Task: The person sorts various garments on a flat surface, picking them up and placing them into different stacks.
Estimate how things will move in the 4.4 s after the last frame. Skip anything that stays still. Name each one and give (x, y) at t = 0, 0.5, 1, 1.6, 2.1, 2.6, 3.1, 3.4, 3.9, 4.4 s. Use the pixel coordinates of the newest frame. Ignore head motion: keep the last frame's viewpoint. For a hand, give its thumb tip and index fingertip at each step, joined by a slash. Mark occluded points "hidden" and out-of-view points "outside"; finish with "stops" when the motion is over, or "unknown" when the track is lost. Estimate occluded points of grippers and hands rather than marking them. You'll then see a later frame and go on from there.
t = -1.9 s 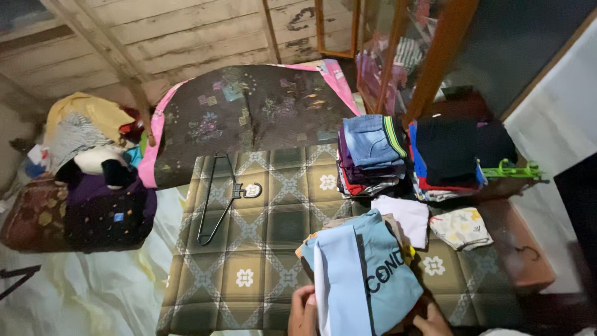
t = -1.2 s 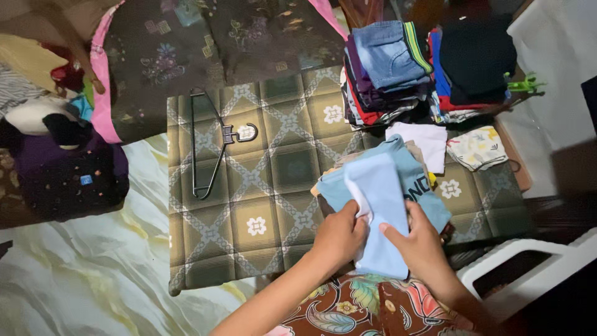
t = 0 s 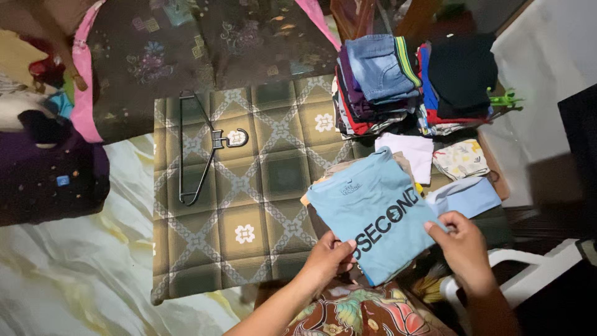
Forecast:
light blue 3SECOND T-shirt: (375, 217) (316, 209) (198, 217) (187, 221) (152, 252) stops
bright blue T-shirt with green print: hidden hidden (356, 220) (356, 220) (356, 220) (356, 220) (362, 218) (367, 213) (327, 225) (227, 205)
left hand: (352, 243)/(349, 242) (298, 213)/(332, 225) (205, 216)/(201, 201) (201, 243)/(190, 233) (237, 240)/(223, 212) (236, 241)/(221, 214) (260, 276)/(264, 251) (280, 264)/(287, 253) (285, 250)/(311, 266) (196, 208)/(202, 193)
right hand: (428, 224)/(432, 224) (360, 216)/(356, 165) (268, 230)/(259, 206) (274, 249)/(274, 243) (236, 211)/(247, 184) (255, 251)/(261, 221) (398, 229)/(413, 217) (398, 227)/(412, 225) (349, 220)/(358, 180) (247, 218)/(248, 192)

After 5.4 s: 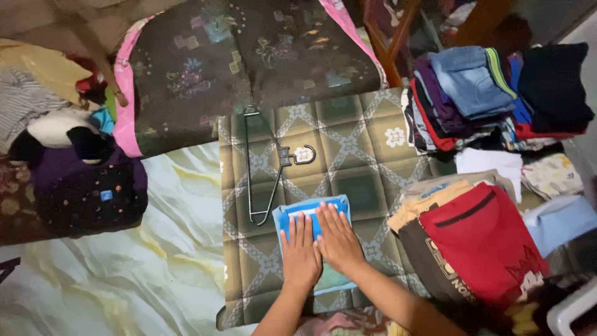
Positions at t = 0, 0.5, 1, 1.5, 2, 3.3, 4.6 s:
red cartoon T-shirt: (485, 245) (485, 245) (485, 245) (476, 237) (488, 246) (309, 242) (311, 245)
left hand: (316, 239)/(306, 215) (316, 242)/(304, 216) (329, 257)/(309, 234) (428, 271)/(427, 261) (442, 256)/(469, 265) (293, 247)/(282, 229) (321, 252)/(308, 227)
right hand: (319, 236)/(320, 206) (334, 261)/(342, 226) (433, 307)/(406, 301) (539, 260)/(542, 260) (551, 255)/(537, 222) (334, 251)/(334, 233) (453, 255)/(455, 233)

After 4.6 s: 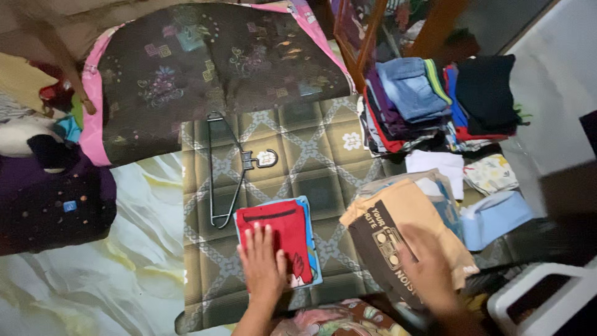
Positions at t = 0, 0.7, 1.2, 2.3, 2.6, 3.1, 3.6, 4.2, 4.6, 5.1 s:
light blue 3SECOND T-shirt: (304, 202) (304, 202) (304, 202) (304, 202) (304, 202) (304, 202) (304, 199) (342, 85) (303, 141) (308, 132)
bright blue T-shirt with green print: (309, 238) (309, 238) (309, 238) (309, 238) (309, 238) (309, 238) (304, 217) (349, 111) (352, 106) (357, 113)
red cartoon T-shirt: (276, 243) (276, 243) (276, 243) (276, 243) (276, 243) (276, 243) (278, 239) (322, 134) (330, 130) (335, 121)
tan and brown radio-print T-shirt: (408, 238) (391, 258) (260, 259) (214, 270) stops
left hand: (281, 250)/(268, 226) (361, 264)/(362, 248) (242, 269)/(245, 253) (217, 253)/(194, 229) (265, 260)/(248, 242) (272, 263)/(254, 237) (283, 263)/(267, 238) (326, 272)/(291, 239) stops
right hand: (398, 249)/(401, 228) (400, 253)/(408, 233) (288, 246)/(283, 218) (442, 267)/(445, 265) (443, 278)/(438, 278) (323, 248)/(318, 248) (289, 231)/(290, 215) (335, 125)/(328, 115) (343, 120)/(340, 109) (321, 130)/(327, 105)

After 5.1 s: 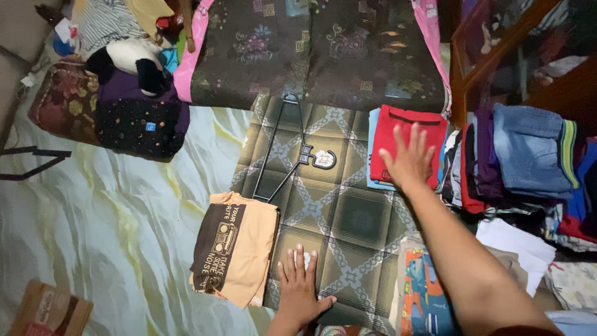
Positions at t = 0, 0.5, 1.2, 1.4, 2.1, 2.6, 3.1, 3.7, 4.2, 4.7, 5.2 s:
tan and brown radio-print T-shirt: (235, 248) (235, 248) (241, 247) (242, 245) (239, 243) (241, 247) (232, 243) (247, 247) (373, 224) (333, 146) (331, 149)
left hand: (335, 299)/(311, 251) (329, 302)/(310, 253) (207, 278)/(201, 276) (209, 278)/(209, 279) (207, 277)/(207, 281) (194, 281)/(190, 281) (229, 278)/(213, 253) (218, 262)/(210, 242) (264, 212)/(257, 195) (250, 203)/(241, 203) (249, 206)/(244, 202)
right hand: (385, 151)/(403, 126) (380, 180)/(397, 153) (280, 280)/(277, 282) (261, 286)/(255, 282) (256, 282)/(251, 284) (276, 284)/(272, 287) (256, 247)/(254, 248) (265, 253)/(260, 239) (389, 239)/(389, 224) (356, 151)/(354, 142) (350, 153)/(355, 142)

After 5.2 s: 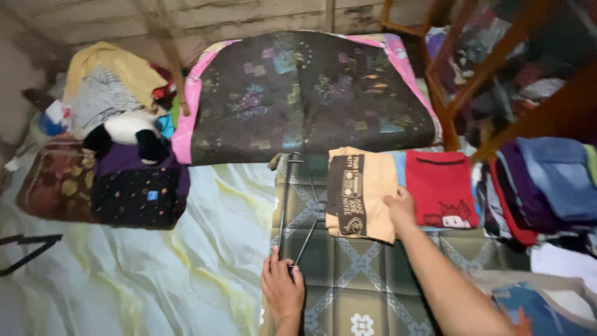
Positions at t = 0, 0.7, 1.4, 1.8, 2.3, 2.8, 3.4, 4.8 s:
teal dinosaur-print shirt: (536, 308) (536, 308) outside outside outside (374, 323) (294, 315) outside
bundle of orange, beige and yellow clothes: (471, 322) (471, 322) (465, 322) (461, 316) (448, 333) (320, 313) (252, 330) outside
left hand: (295, 267)/(289, 264) (294, 263)/(274, 250) (508, 329)/(482, 297) outside/(501, 330) (488, 326)/(493, 329) (331, 312)/(347, 312) (259, 305)/(259, 295) outside
right hand: (384, 196)/(386, 185) outside/(438, 316) outside outside outside outside/(407, 332) outside/(335, 331) outside

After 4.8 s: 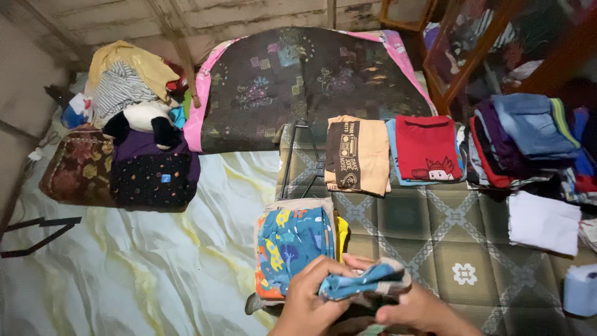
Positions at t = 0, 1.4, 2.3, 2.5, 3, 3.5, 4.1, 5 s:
teal dinosaur-print shirt: (362, 282) (592, 243) (538, 240) (440, 259) (432, 260) (444, 264) (444, 260) (474, 230)
teal dinosaur-print shorts: (294, 245) (338, 236) (328, 237) stops
left hand: (349, 297)/(349, 278) (287, 240)/(308, 224) (394, 247)/(414, 246) (369, 266)/(371, 261) (384, 282)/(371, 257) (383, 264)/(377, 258) (432, 257)/(443, 243) (373, 211)/(371, 206)
right hand: (380, 315)/(360, 270) outside (478, 296)/(465, 255) (456, 334)/(427, 305) (488, 241)/(484, 230) (484, 233)/(484, 224) (496, 242)/(494, 232) (570, 215)/(567, 210)

